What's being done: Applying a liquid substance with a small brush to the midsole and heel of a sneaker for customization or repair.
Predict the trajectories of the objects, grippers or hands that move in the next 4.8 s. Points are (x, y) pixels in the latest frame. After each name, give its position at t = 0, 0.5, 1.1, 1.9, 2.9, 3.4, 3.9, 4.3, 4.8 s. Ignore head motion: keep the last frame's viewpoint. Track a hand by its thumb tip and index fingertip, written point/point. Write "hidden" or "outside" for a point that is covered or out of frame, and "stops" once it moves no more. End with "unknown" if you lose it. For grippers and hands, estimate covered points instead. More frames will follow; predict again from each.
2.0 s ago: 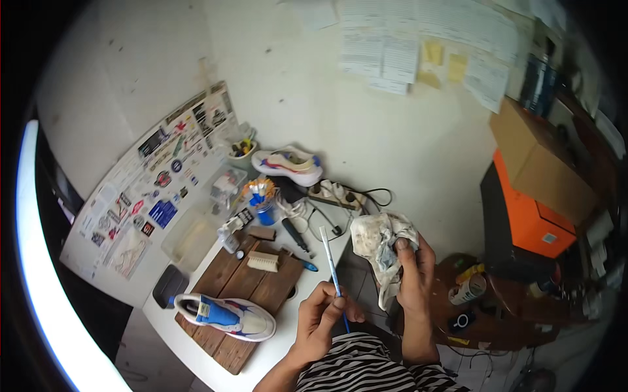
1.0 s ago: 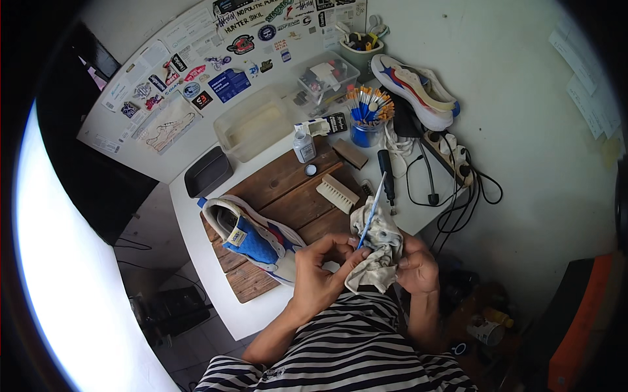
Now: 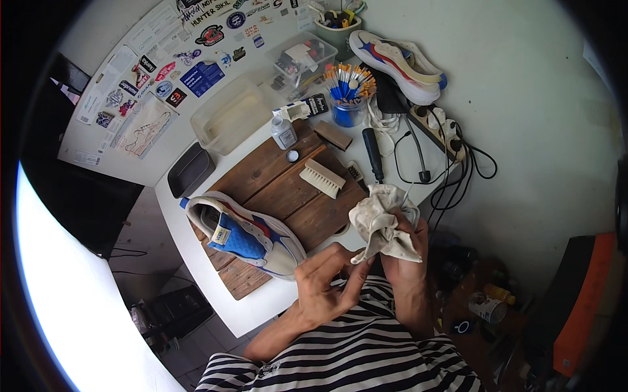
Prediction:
small blue-handled paintbrush: (395, 211) (390, 218) (391, 222) (402, 213) (384, 254) (387, 258) (374, 246) (362, 229) (298, 244)
stained white rag: (384, 224) (369, 240) (383, 223) (381, 226) (391, 229) (408, 223) (438, 196) (387, 229) (309, 192)
left hand: (365, 263)/(356, 262) (361, 258)/(356, 253) (373, 245)/(367, 233) (376, 263)/(374, 259) (379, 270)/(376, 265) (376, 276)/(372, 276) (367, 267)/(363, 269) (356, 249)/(361, 255) (304, 272)/(318, 264)
right hand: (396, 212)/(384, 205) (372, 239)/(365, 226) (371, 228)/(378, 206) (396, 213)/(387, 207) (396, 219)/(388, 211) (418, 206)/(406, 209) (467, 196)/(447, 182) (390, 226)/(383, 208) (317, 184)/(310, 171)

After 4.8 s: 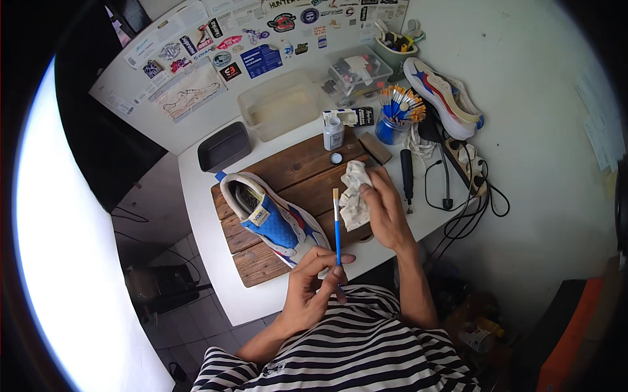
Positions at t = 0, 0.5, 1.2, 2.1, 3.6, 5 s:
small blue-handled paintbrush: (338, 240) (301, 233) (392, 267) (322, 222) (406, 243) (371, 219)
stained white rag: (354, 194) (290, 185) (290, 185) (300, 233) (374, 259) (415, 159)
left hand: (339, 267)/(352, 262) (317, 256)/(329, 262) (354, 282)/(362, 268) (311, 267)/(325, 245) (368, 249)/(356, 259) (250, 207)/(242, 213)
right hand: (364, 188)/(359, 175) (318, 189)/(315, 170) (402, 250)/(410, 235) (334, 236)/(315, 215) (370, 268)/(382, 248) (395, 238)/(375, 217)

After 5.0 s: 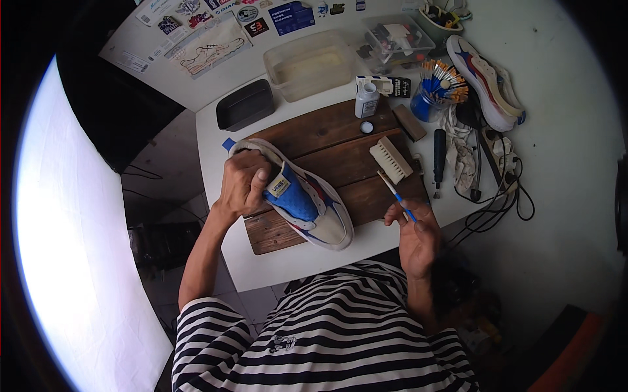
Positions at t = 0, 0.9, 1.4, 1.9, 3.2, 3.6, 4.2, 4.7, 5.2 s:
small blue-handled paintbrush: (401, 203) (394, 137) (412, 137) (438, 160) (349, 176) stops
beige, blue and red sneaker: (294, 196) (339, 220) (348, 228) (322, 219) (293, 196) stops
small open paint bottle: (366, 100) (366, 100) (366, 100) (366, 100) (366, 100) (366, 100) (366, 100) (364, 96) (331, 70)
small black and white striped carton: (386, 87) (386, 87) (386, 87) (386, 87) (386, 87) (386, 87) (386, 87) (378, 86) (354, 105)
left hand: (267, 172)/(260, 177) (321, 296)/(316, 280) (317, 164)/(352, 176) (310, 148)/(349, 145) (207, 162)/(217, 140) (362, 265)/(364, 223) (357, 121)/(337, 64) (362, 112)/(357, 71) (332, 86)/(323, 37)
right hand: (421, 225)/(402, 199) (389, 148)/(391, 120) (416, 160)/(416, 128) (440, 166)/(436, 149) (465, 172)/(462, 165) (464, 177)/(463, 167) (414, 118)/(415, 104) (395, 100)/(387, 77) (374, 110)/(364, 81)

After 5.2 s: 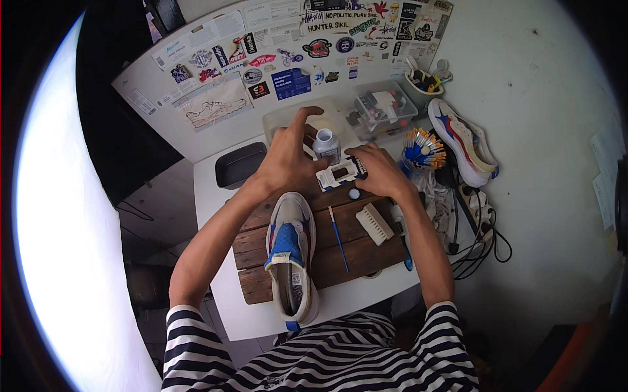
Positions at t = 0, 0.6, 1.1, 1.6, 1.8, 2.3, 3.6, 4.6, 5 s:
small blue-handled paintbrush: (339, 239) (339, 239) (339, 239) (338, 234) (337, 232) (342, 222) (439, 195) (424, 188) (434, 207)
beige, blue and red sneaker: (291, 258) (291, 258) (291, 258) (291, 258) (289, 258) (296, 258) (307, 273) (254, 254) (244, 257)
small open paint bottle: (326, 146) (337, 173) stops
left hand: (325, 160)/(320, 113) (336, 184)/(336, 146) (326, 187)/(316, 142) (250, 257)/(249, 251) (268, 254)/(269, 250) (264, 249)/(267, 248) (304, 223)/(323, 241) (214, 227)/(240, 219) (192, 276)/(206, 251)
right hand: (360, 178)/(352, 151) (357, 190)/(347, 163) (385, 200)/(389, 179) (338, 244)/(348, 243) (337, 240)/(346, 241) (341, 234)/(333, 233) (435, 203)/(433, 175) (438, 187)/(434, 178) (443, 211)/(437, 199)

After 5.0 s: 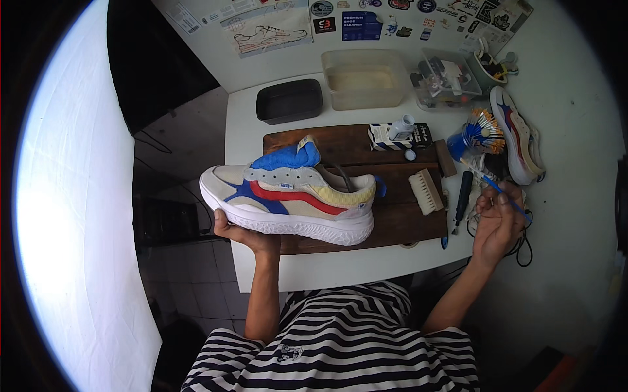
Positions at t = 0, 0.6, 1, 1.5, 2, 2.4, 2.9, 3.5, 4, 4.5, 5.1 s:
small blue-handled paintbrush: (498, 190) (485, 163) (458, 105) (434, 98) (422, 104) (435, 102) (463, 123) (427, 204) (422, 203) stops
beige, blue and red sneaker: (289, 199) (306, 202) (322, 187) (316, 202) (315, 210) (315, 205) (322, 186) (320, 193) stops
left hand: (214, 215)/(235, 187) (231, 223)/(248, 200) (246, 205)/(266, 184) (268, 228)/(243, 217) (282, 226)/(240, 231) (282, 224)/(239, 228) (248, 203)/(265, 184) (244, 212)/(262, 188) stops
right hand: (505, 197)/(501, 183) (488, 165)/(487, 156) (454, 109)/(453, 105) (429, 110)/(431, 105) (420, 116)/(422, 111) (429, 114)/(431, 110) (469, 131)/(469, 125) (429, 208)/(437, 202) (424, 207)/(431, 201) (416, 205)/(425, 200) (420, 205)/(429, 200)

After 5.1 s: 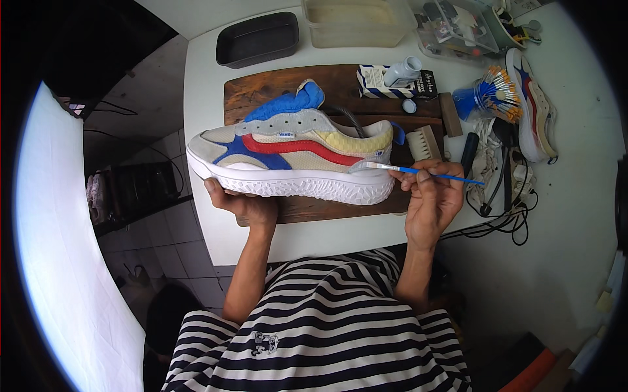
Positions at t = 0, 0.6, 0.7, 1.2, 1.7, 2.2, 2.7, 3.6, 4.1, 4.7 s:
small blue-handled paintbrush: (424, 172) (424, 172) (427, 173) (427, 177) (422, 180) (421, 173) (418, 178) (429, 176) (436, 176) (425, 181)
right hand: (420, 173)/(433, 169) (419, 173)/(433, 168) (422, 173)/(435, 169) (417, 177)/(435, 171) (411, 179)/(430, 173) (407, 176)/(425, 169) (406, 177)/(425, 170) (418, 175)/(436, 170) (416, 175)/(435, 170) (410, 179)/(428, 173)

